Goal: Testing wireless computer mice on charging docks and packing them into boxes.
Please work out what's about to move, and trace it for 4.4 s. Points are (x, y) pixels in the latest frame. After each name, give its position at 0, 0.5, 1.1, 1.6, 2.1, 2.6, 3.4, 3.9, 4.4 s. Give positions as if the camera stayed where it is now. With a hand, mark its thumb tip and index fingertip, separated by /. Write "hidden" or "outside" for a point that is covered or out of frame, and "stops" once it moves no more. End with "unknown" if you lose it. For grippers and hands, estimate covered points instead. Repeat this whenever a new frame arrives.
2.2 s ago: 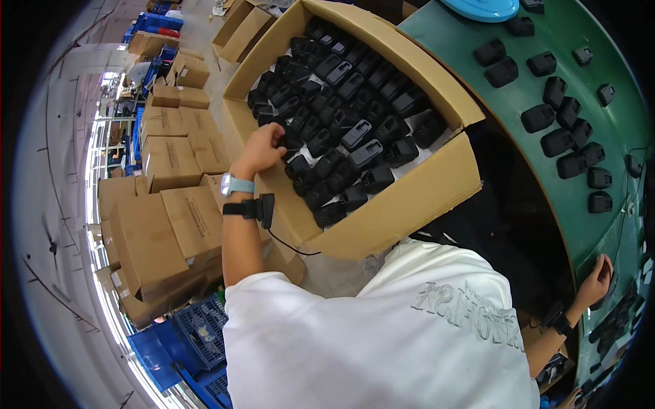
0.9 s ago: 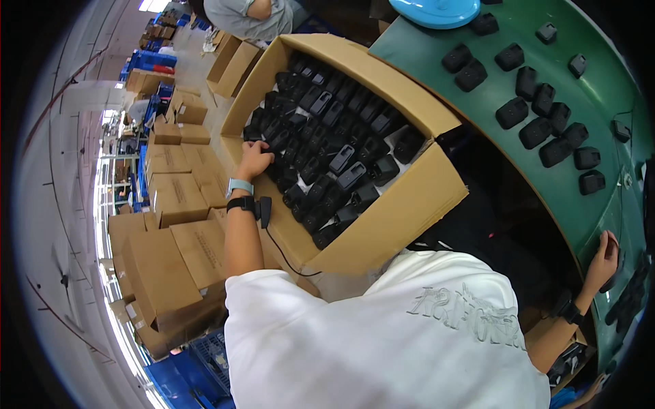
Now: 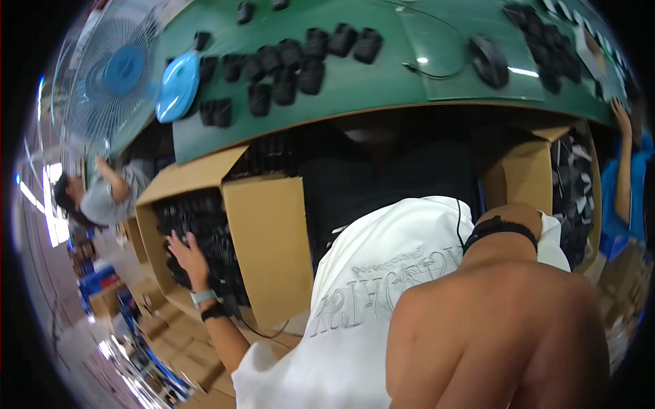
large newspaper sheet: hidden hidden (507, 342) (507, 342) (487, 331) (540, 373) (518, 95) (105, 275) (116, 243)
newspaper sheet with black-and-white photo: hidden hidden (482, 313) (496, 319) (515, 350) (515, 350) hidden hidden hidden
left hand: (184, 245)/(169, 242) (210, 140)/(188, 115) (462, 173)/(464, 165) (455, 165)/(457, 158) (458, 167)/(460, 160) (462, 169)/(464, 164) (366, 126)/(321, 47) (164, 237)/(164, 199) (136, 263)/(135, 245)
right hand: outside (569, 398)/outside (444, 266)/(440, 259) (471, 319)/(473, 325) (461, 325)/(460, 325) (515, 381)/(510, 378) (567, 169)/(521, 157) (231, 256)/(169, 245) (213, 142)/(187, 142)

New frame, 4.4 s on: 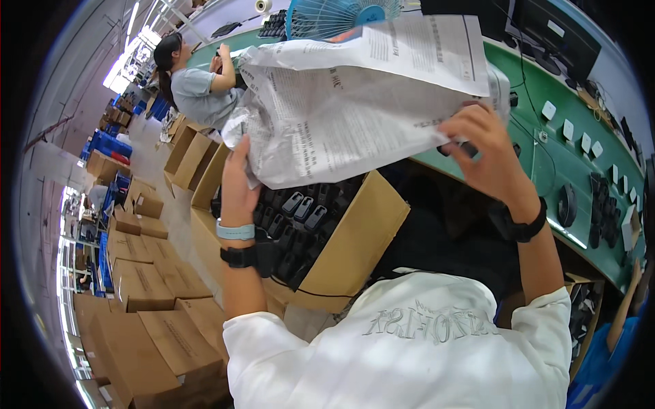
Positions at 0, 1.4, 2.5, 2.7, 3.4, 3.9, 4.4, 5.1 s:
large newspaper sheet: (358, 102) (325, 172) (321, 214) (326, 207) (323, 199) (320, 193) (309, 193) (286, 195)
left hand: (246, 141)/(253, 130) (207, 185)/(212, 180) (232, 267)/(233, 241) (223, 259)/(220, 222) (207, 188)/(212, 167) (206, 178)/(213, 132) (227, 194)/(229, 179) (238, 211)/(223, 187)
right hand: (459, 136)/(453, 120) (472, 156)/(471, 130) (469, 113)/(469, 109) (471, 118)/(474, 109) (469, 123)/(470, 116) (457, 126)/(459, 117) (431, 155)/(434, 137) (367, 172)/(359, 167)

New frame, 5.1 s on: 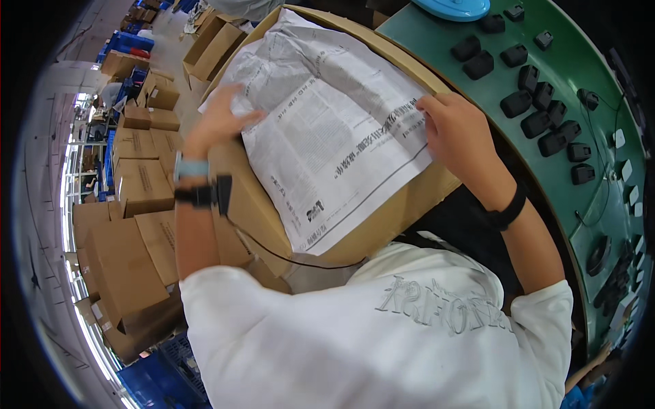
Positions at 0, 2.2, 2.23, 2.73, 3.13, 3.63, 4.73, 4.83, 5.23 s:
large newspaper sheet: (327, 128) (330, 123) (327, 125) (336, 105) (317, 125) (306, 118) (321, 115) (307, 129) (316, 122)
left hand: (254, 120)/(240, 88) (246, 70)/(235, 70) (240, 69)/(229, 69) (282, 100)/(275, 95) (323, 229)/(314, 225) (330, 222)/(308, 149) (281, 54)/(271, 60) (260, 84)/(246, 88) (247, 85)/(233, 88)
right hand: (435, 118)/(428, 109) (428, 167)/(419, 157) (428, 167)/(419, 158) (414, 169)/(432, 152) (406, 171)/(415, 158) (388, 172)/(348, 123) (394, 180)/(363, 129) unknown

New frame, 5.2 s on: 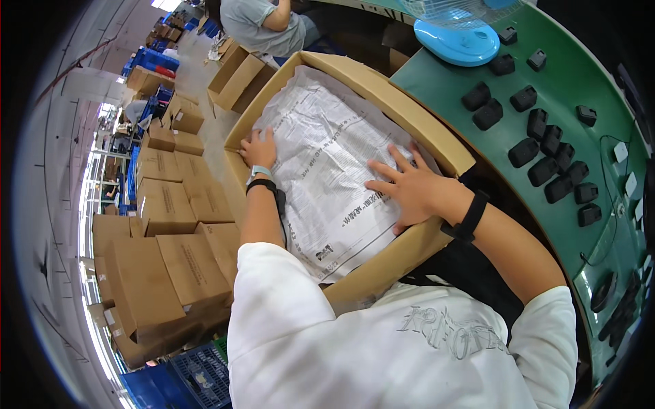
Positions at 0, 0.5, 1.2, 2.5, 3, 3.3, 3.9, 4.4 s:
large newspaper sheet: (333, 172) (328, 179) (322, 168) (302, 192) (308, 163) (468, 183) stops
black charging dock with white base: (620, 152) (620, 152) (620, 152) (620, 152) (620, 152) (620, 152) (624, 171) (585, 255)
black charging cable: (608, 194) (608, 194) (608, 194) (608, 194) (608, 194) (608, 194) (623, 222) (621, 221)
left hand: (268, 126)/(255, 127) (279, 128)/(255, 124) (350, 223)/(324, 187) (293, 99)/(278, 89) (303, 61)/(287, 61) (595, 139)/(591, 128) (620, 147)/(617, 154) (582, 231)/(575, 240)
right hand: (401, 232)/(371, 182) (396, 237)/(363, 189) (386, 213)/(358, 166) (371, 229)/(343, 180) (391, 216)/(393, 191) (570, 250)/(578, 243) (599, 264)/(603, 262) (587, 266)/(589, 261)

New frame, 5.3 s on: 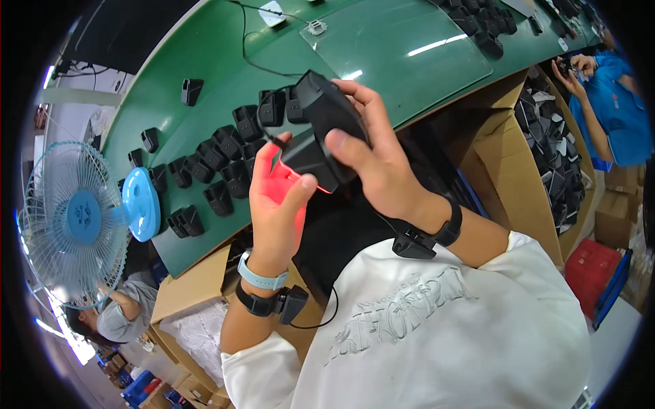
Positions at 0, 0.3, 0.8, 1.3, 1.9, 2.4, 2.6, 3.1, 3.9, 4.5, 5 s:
black wireless mouse: (333, 115) (311, 153) (404, 43) (423, 50) stops
black charging dock with white base: (312, 164) (291, 187) (294, 192) (307, 154) (540, 60) (532, 58) (469, 71) (337, 120) (325, 108) (319, 106) (317, 98)
black charging cable: (256, 65) (265, 77) (255, 77) (234, 63) (350, 33) (351, 36) (308, 55) (305, 68) (323, 53) (318, 61) (342, 45)
left hand: (313, 176)/(285, 132) (307, 191)/(287, 141) (317, 204)/(309, 180) (330, 158)/(319, 131) (553, 84)/(558, 57) (550, 114)/(562, 80) (493, 104)/(493, 73) (358, 123)/(341, 104) (334, 106)/(307, 98) (328, 105)/(305, 95) (337, 105)/(309, 97)
right hand: (327, 138)/(330, 90) (308, 193)/(325, 109) (398, 54)/(413, 29) (474, 67)/(454, 56) (576, 59)/(560, 27) unknown

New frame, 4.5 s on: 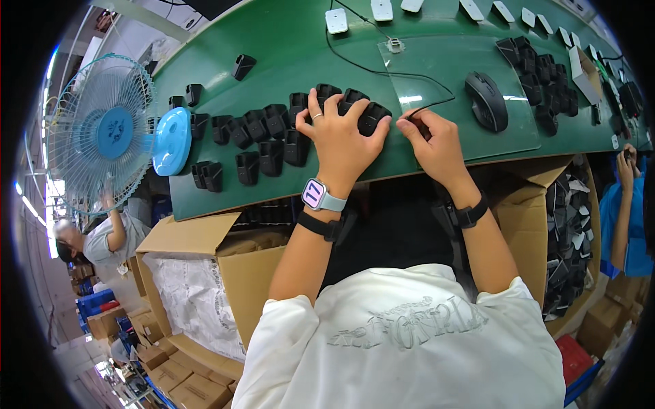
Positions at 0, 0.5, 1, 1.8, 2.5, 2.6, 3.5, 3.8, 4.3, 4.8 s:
black charging dock with white base: (375, 118) (374, 112) (191, 284) hidden hidden hidden (209, 269) (209, 269) hidden hidden
black charging cable: (389, 74) (407, 72) (388, 62) (404, 69) (390, 65) (385, 64) (387, 69) (400, 64) (386, 66) (384, 65)
bunch of black charging docks: (342, 100) (335, 103) (185, 271) hidden hidden hidden (203, 261) stops
left hand: (384, 119)/(366, 102) (392, 123)/(370, 106) (213, 272)/(198, 264) (230, 243)/(209, 219) (387, 144)/(379, 144) (371, 148)/(368, 144) (310, 148)/(281, 141) (304, 153)/(280, 147) (295, 164)/(270, 161) (297, 163)/(272, 161)
right hand: (402, 122)/(407, 121) (414, 113)/(418, 109) (425, 106)/(422, 104) (396, 127)/(400, 127) (397, 125)/(402, 129) (395, 125)/(398, 125) (410, 118)/(412, 116) (410, 116)/(412, 112) (390, 126)/(392, 124) (385, 124)/(389, 123)

